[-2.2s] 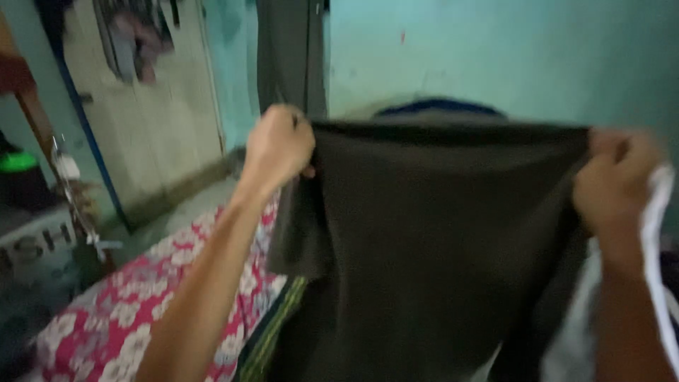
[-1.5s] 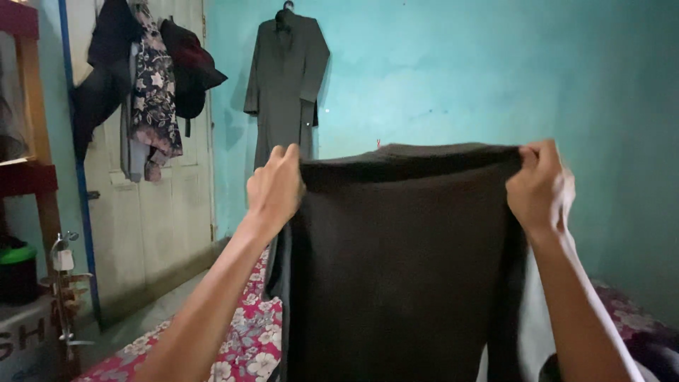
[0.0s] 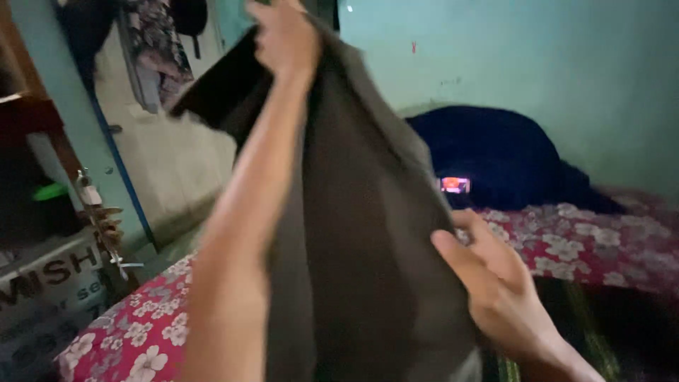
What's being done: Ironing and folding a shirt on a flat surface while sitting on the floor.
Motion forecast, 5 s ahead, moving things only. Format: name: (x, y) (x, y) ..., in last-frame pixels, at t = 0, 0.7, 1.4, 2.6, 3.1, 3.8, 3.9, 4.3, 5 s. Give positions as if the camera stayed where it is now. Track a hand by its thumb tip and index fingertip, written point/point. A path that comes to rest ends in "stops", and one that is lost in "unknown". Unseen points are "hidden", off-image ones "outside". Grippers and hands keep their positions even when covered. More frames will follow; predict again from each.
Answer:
dark olive T-shirt: (366, 255) (402, 338) (424, 332) (423, 348) (429, 359) (419, 357) (420, 351) (429, 356) (404, 345)
left hand: (292, 3)/(279, 8) (511, 294)/(505, 268) outside outside/(292, 369) outside outside outside (354, 267)/(338, 255) (335, 256)/(333, 245)
right hand: (442, 238)/(424, 229) outside outside outside outside outside outside (399, 308)/(405, 305) (368, 260)/(370, 251)

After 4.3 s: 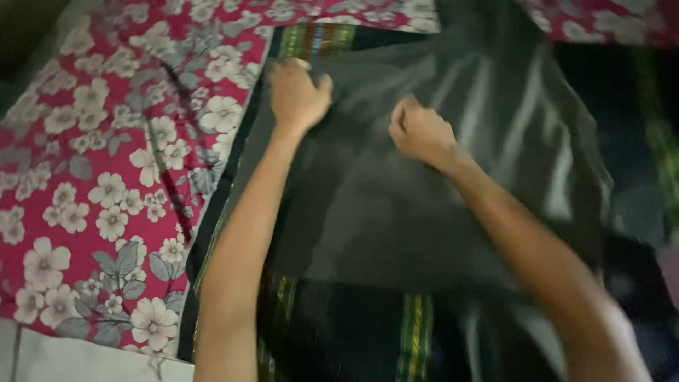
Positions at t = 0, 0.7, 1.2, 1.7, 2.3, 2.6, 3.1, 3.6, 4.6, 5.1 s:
dark olive T-shirt: (430, 170) (397, 160) (386, 160) (377, 157) (371, 152) (382, 146) (382, 146) (382, 146) (429, 176) (426, 170)
pink and white iron: (672, 265) (672, 265) (672, 265) (672, 265) (672, 265) (672, 265) (672, 265) (672, 265) (672, 265) outside
left hand: (327, 79)/(301, 65) (297, 68)/(290, 51) (268, 52)/(255, 28) (256, 44)/(235, 21) (243, 43)/(235, 37) (278, 60)/(253, 43) (245, 101)/(229, 80) (419, 224)/(405, 178) (547, 381)/(550, 359) outside
right hand: (395, 125)/(403, 119) (343, 66)/(344, 51) (315, 50)/(322, 41) (319, 49)/(325, 44) (272, 84)/(292, 49) (273, 92)/(279, 56) (440, 104)/(471, 76) (528, 207)/(566, 183) (637, 313)/outside outside

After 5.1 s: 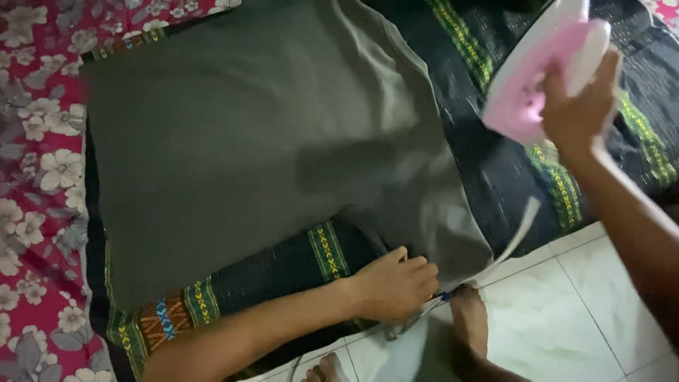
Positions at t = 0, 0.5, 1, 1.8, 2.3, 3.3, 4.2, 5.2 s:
pink and white iron: (541, 74) (445, 248) (467, 226) (418, 194) (470, 132) (367, 116) (347, 62) (360, 13)
left hand: (422, 300)/(419, 286) (396, 237)/(380, 194) (392, 251)/(383, 203) (377, 213)/(353, 172) (362, 208)/(340, 172) (317, 103)/(296, 77) (295, 53)/(274, 32) (254, 31)/(233, 9)
right hand: (553, 75)/(596, 46) (438, 232)/(455, 188) (461, 206)/(485, 158) (405, 165)/(420, 124) (446, 103)/(473, 93) (342, 80)/(361, 64) (326, 26)/(340, 15) outside

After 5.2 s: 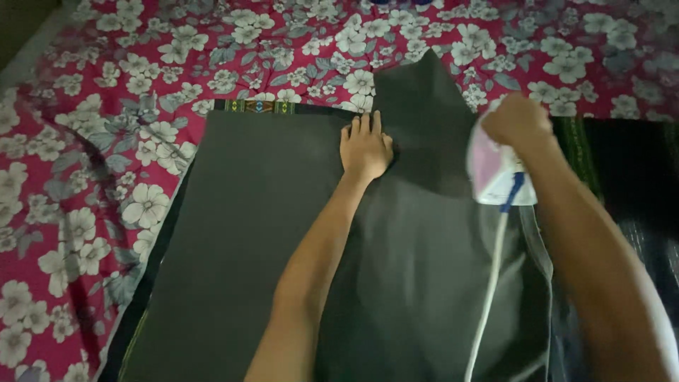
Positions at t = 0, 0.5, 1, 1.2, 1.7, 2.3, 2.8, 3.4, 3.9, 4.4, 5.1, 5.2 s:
dark olive T-shirt: (345, 244) (345, 244) (323, 224) (324, 231) (334, 229) (342, 238) stops
pink and white iron: (501, 159) (429, 138) (434, 125) (438, 125) (461, 106) (480, 233) (445, 261) (381, 312) (175, 347) (307, 319) (593, 321) (512, 281)
left hand: (386, 136)/(375, 110) (382, 137)/(373, 108) (381, 87)/(369, 85) (373, 91)/(367, 85) (372, 83)/(366, 76) (362, 176)/(341, 147) (303, 222)/(279, 191) (260, 249)/(232, 216) (106, 225)/(129, 213) (195, 228)/(181, 210) (303, 271)/(281, 235) (284, 266)/(266, 236)
right hand: (490, 115)/(511, 107) (416, 102)/(427, 82) (431, 90)/(444, 85) (434, 89)/(445, 80) (447, 78)/(465, 53) (455, 198)/(466, 188) (545, 324)/(564, 307) (361, 265)/(387, 245) (123, 314)/(167, 287) (265, 279)/(294, 233) (558, 258)/(584, 279) (516, 241)/(538, 261)

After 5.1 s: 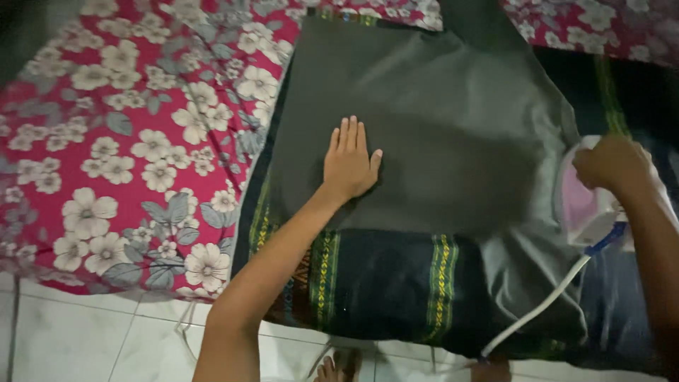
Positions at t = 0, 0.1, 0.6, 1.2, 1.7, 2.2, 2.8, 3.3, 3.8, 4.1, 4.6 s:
dark olive T-shirt: (414, 133) (414, 133) (414, 133) (414, 133) (414, 133) (414, 133) (414, 133) (404, 123) (411, 124) stops
pink and white iron: (594, 193) (539, 164) (359, 137) (451, 133) (576, 146) (419, 87) (480, 85) (464, 66) (396, 33) (419, 27) (599, 141)
left hand: (377, 149)/(357, 120) (361, 145)/(343, 121) (294, 157)/(280, 131) (316, 162)/(297, 132) (350, 85)/(333, 57) (314, 65)/(298, 47) (332, 39)/(326, 16) (300, 25)/(291, 27) (344, 27)/(326, 7) (344, 35)/(315, 8) (392, 65)/(382, 30)
right hand: (574, 148)/(591, 164) (548, 130)/(562, 147) (350, 96)/(359, 103) (450, 105)/(463, 106) (537, 88)/(555, 88) (412, 55)/(428, 57) (471, 47)/(487, 47) (458, 33)/(477, 30) (381, 11)/outside (409, 11)/outside (582, 109)/(609, 79)

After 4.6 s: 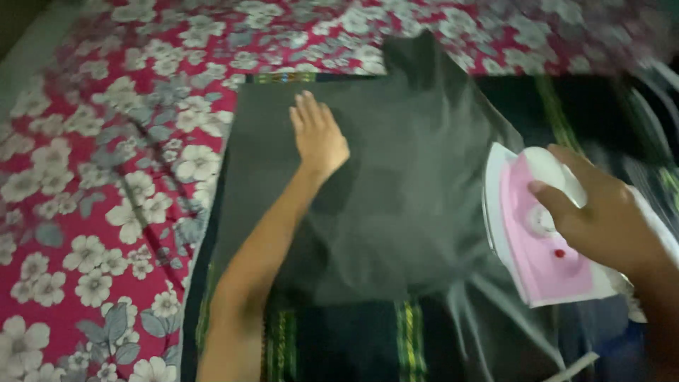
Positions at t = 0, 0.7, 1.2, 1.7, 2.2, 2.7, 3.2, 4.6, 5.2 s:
dark olive T-shirt: (366, 191) (366, 191) (366, 191) (369, 187) (361, 192) (372, 177) (368, 149) (372, 202) (379, 202)
pink and white iron: (552, 228) (618, 298) outside outside outside outside outside outside hidden
left hand: (334, 134)/(318, 102) (445, 272)/(442, 229) (457, 359)/(486, 328) (489, 333)/(491, 323) (489, 310)/(475, 309) (318, 284)/(330, 262) (235, 187)/(225, 178) (200, 309)/(187, 277) (209, 269)/(196, 265)
right hand: (526, 185)/(546, 148) (590, 254)/(617, 219) outside (645, 281)/outside (522, 358)/(548, 300) (552, 276)/(551, 251) (498, 144)/(530, 112) (535, 284)/(546, 273) (497, 208)/(518, 198)

